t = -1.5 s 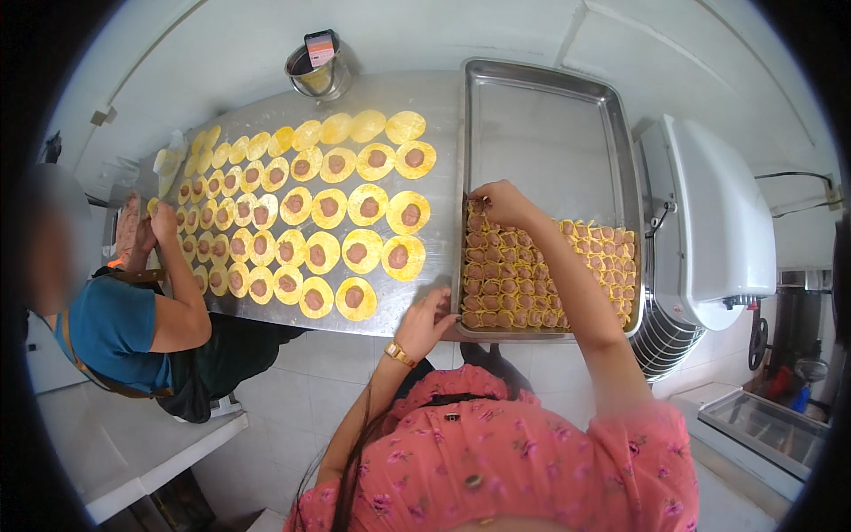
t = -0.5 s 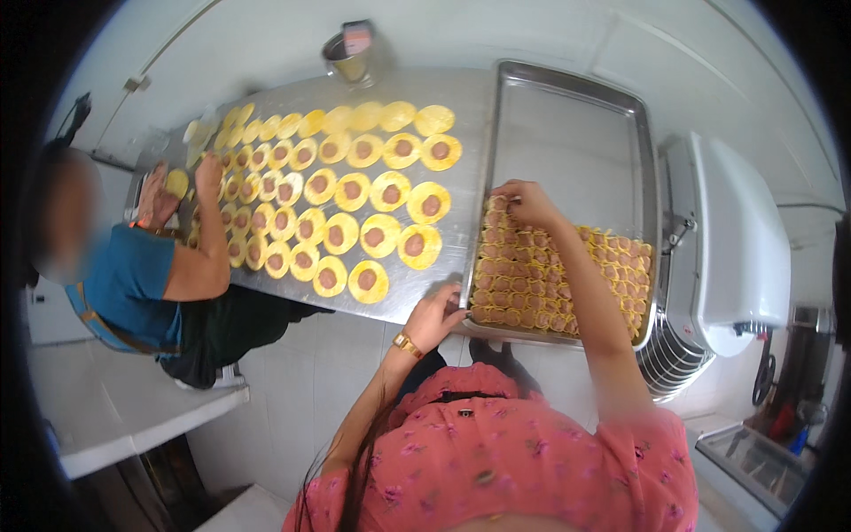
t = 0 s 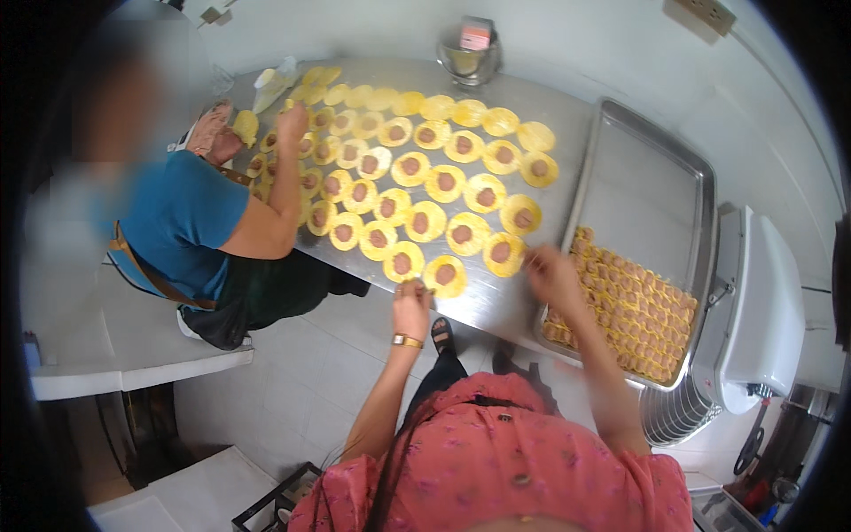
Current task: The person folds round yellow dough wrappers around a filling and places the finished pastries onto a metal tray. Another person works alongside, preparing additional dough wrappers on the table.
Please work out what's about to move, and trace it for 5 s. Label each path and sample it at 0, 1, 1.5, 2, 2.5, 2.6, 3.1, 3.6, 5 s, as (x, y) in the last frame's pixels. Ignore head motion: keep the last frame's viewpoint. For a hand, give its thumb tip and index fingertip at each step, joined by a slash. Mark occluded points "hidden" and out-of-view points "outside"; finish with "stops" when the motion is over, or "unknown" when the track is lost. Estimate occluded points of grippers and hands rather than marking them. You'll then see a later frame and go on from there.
yellow wrapper with meat filling: (445, 275) (453, 281) (457, 282) (463, 289) (468, 290) (470, 289) (474, 298) (477, 299) (484, 299)
left hand: (427, 293)/(422, 289) (442, 289)/(439, 282) (442, 288)/(443, 270) (451, 296)/(456, 282) (456, 300)/(455, 290) (455, 302)/(456, 290) (463, 304)/(463, 295) (470, 309)/(476, 290) (475, 305)/(478, 290)
right hand: (533, 264)/(532, 254) (477, 287)/(483, 283) (480, 289)/(485, 280) (477, 302)/(476, 287) (477, 302)/(481, 292) (483, 304)/(486, 292) (485, 308)/(483, 287) (491, 307)/(487, 290) (493, 309)/(491, 289)

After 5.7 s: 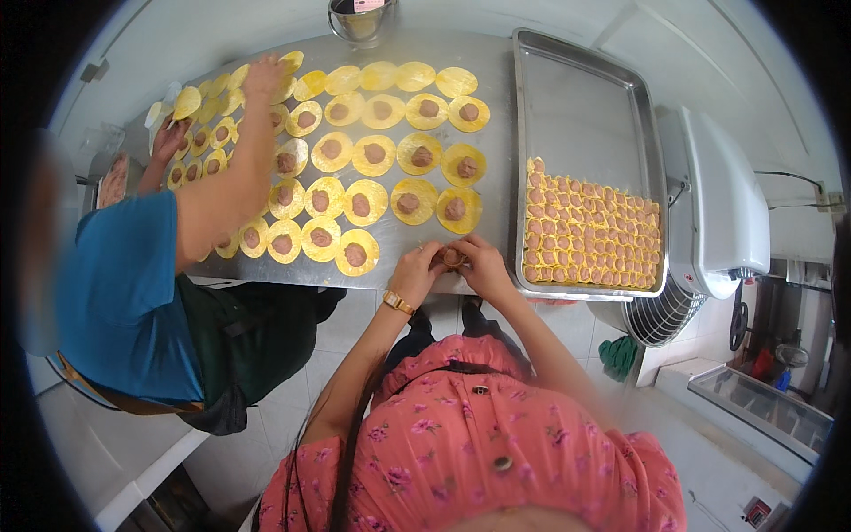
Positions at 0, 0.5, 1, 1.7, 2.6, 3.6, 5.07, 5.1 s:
yellow wrapper with meat filling: (451, 258) (449, 261) (550, 163) (543, 170) (551, 169) stops
yellow wrapper with meat filling: (356, 253) (356, 253) (356, 253) (356, 254) (425, 259) (438, 256) (438, 266) (438, 266)
left hand: (442, 264)/(440, 248) (420, 277)/(413, 264) (338, 287)/(330, 280) (334, 274)/(327, 273) (402, 264)/(403, 256) (424, 268)/(420, 259) (438, 276)/(432, 262) (438, 276)/(432, 262)
right hand: (462, 263)/(452, 250) (457, 270)/(445, 252) (556, 170)/(544, 150) (548, 171)/(534, 159) (442, 256)/(438, 250) (455, 264)/(453, 249) (453, 270)/(445, 257) (454, 269)/(447, 256)

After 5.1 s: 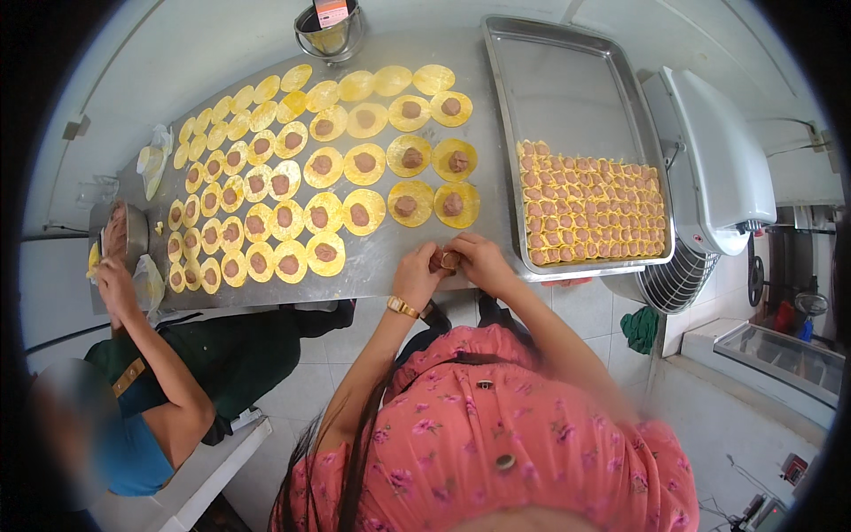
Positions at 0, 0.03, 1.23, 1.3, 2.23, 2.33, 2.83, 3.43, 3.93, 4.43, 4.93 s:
yellow wrapper with meat filling: (444, 259) (444, 259) (460, 246) (460, 246) (542, 155) (558, 137) (550, 146) (543, 147) (554, 145) stops
yellow wrapper with meat filling: (326, 253) (326, 253) (326, 253) (326, 253) (326, 253) (326, 253) (326, 253) (326, 249) (382, 251) (426, 253) (431, 252)
left hand: (446, 269)/(438, 256) (447, 269)/(439, 256) (455, 254)/(449, 239) (455, 254)/(449, 238) (340, 291)/(336, 285) (323, 291)/(317, 288) (315, 277)/(309, 279) (313, 270)/(310, 273) (358, 262)/(360, 249) (416, 264)/(417, 251) (428, 261)/(422, 256)
right hand: (460, 261)/(451, 250) (461, 260)/(452, 248) (471, 252)/(464, 240) (472, 250)/(464, 240) (541, 167)/(537, 152) (557, 146)/(552, 133) (553, 149)/(540, 144) (550, 147)/(535, 139) (433, 233)/(424, 225) (448, 257)/(438, 243) (454, 258)/(450, 246)

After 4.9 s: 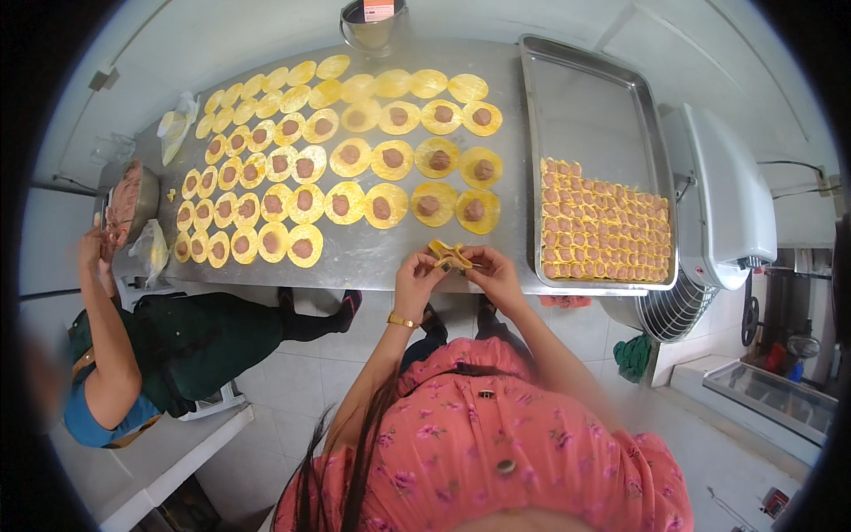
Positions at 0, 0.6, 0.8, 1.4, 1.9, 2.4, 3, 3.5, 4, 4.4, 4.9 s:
yellow wrapper with meat filling: (449, 257) (462, 261) (462, 262) (463, 266) (474, 266) (477, 264) (479, 261) (526, 223) (581, 173) stops
yellow wrapper with meat filling: (304, 246) (304, 246) (304, 246) (304, 246) (304, 246) (304, 246) (304, 246) (304, 246) (304, 246) (303, 248) (351, 256)
left hand: (441, 267)/(435, 261) (453, 275)/(451, 267) (453, 276)/(450, 262) (461, 276)/(455, 266) (467, 278)/(463, 264) (466, 276)/(467, 258) (470, 273)/(469, 253) (364, 290)/(365, 288) (296, 270)/(290, 276) (284, 266)/(285, 264) (317, 275)/(327, 260)
right hand: (467, 267)/(465, 255) (479, 268)/(473, 251) (476, 263)/(469, 251) (480, 269)/(468, 258) (484, 273)/(477, 256) (487, 273)/(481, 255) (486, 268)/(479, 252) (532, 236)/(524, 216) (584, 179)/(574, 167) (585, 176)/(571, 165) (583, 165)/(570, 149)

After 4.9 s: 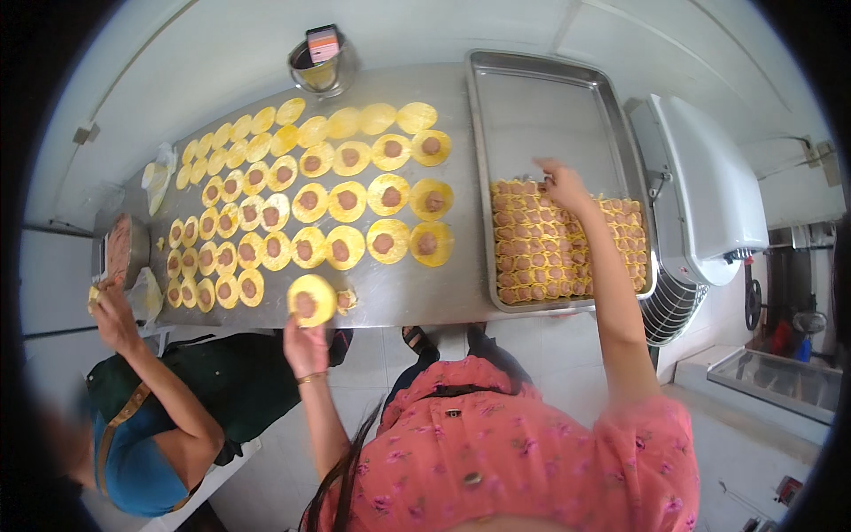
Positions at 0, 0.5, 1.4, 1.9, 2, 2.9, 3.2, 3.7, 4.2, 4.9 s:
yellow wrapper with meat filling: (310, 302) (422, 296) (424, 297) (430, 304) (430, 306) (426, 302) (425, 305) (435, 304) (435, 302) (440, 297)
left hand: (291, 316)/(300, 301) (402, 298)/(406, 289) (417, 308)/(411, 293) (419, 311)/(417, 308) (423, 312)/(419, 309) (421, 308)/(423, 292) (422, 311)/(422, 297) (430, 312)/(425, 300) (428, 312)/(426, 296) (431, 305)/(431, 291)
right hand: (542, 179)/(527, 164) (445, 287)/(439, 279) (442, 303)/(440, 284) (452, 300)/(443, 286) (452, 304)/(444, 290) (446, 310)/(437, 295) (444, 306)/(435, 292) (452, 306)/(442, 293) (448, 307)/(440, 290) (450, 298)/(443, 281)

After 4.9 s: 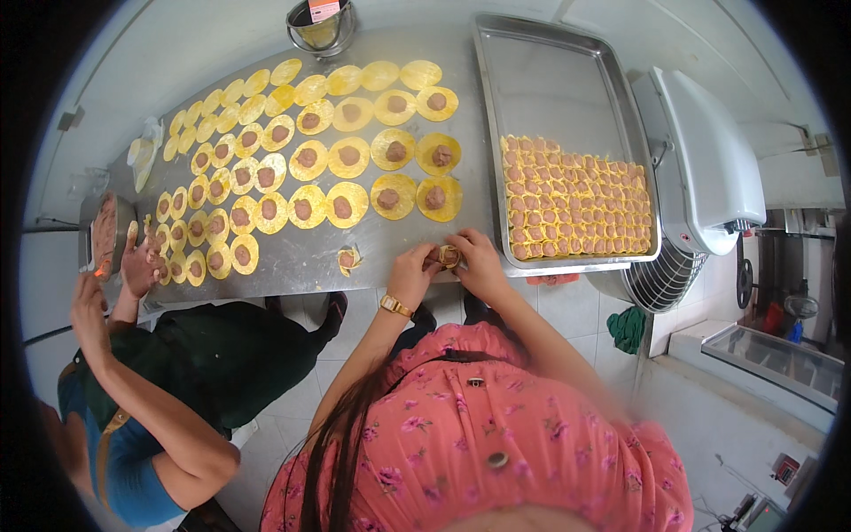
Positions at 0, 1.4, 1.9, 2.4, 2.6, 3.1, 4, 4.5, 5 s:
yellow wrapper with meat filling: (448, 255) (558, 148) (560, 149) (566, 148) (566, 148) (566, 148) (566, 148) (566, 148) hidden
yellow dumpling with meat filling: (347, 259) (347, 259) (347, 259) (348, 260) (353, 261) (484, 166) (574, 151) (570, 149) hidden
left hand: (437, 265)/(437, 250) (353, 298)/(344, 292) (383, 286)/(385, 269) (350, 282)/(337, 256) (345, 287)/(342, 260) (386, 288)/(383, 259) (415, 297)/(413, 262) (406, 296)/(406, 262) (408, 292)/(410, 261)
right hand: (457, 257)/(450, 239) (564, 152)/(551, 145) (566, 150)/(554, 142) (391, 270)/(376, 236) (360, 272)/(350, 245) (484, 181)/(480, 159) (579, 156)/(564, 145) (570, 152)/(558, 143) (547, 169)/(541, 143)

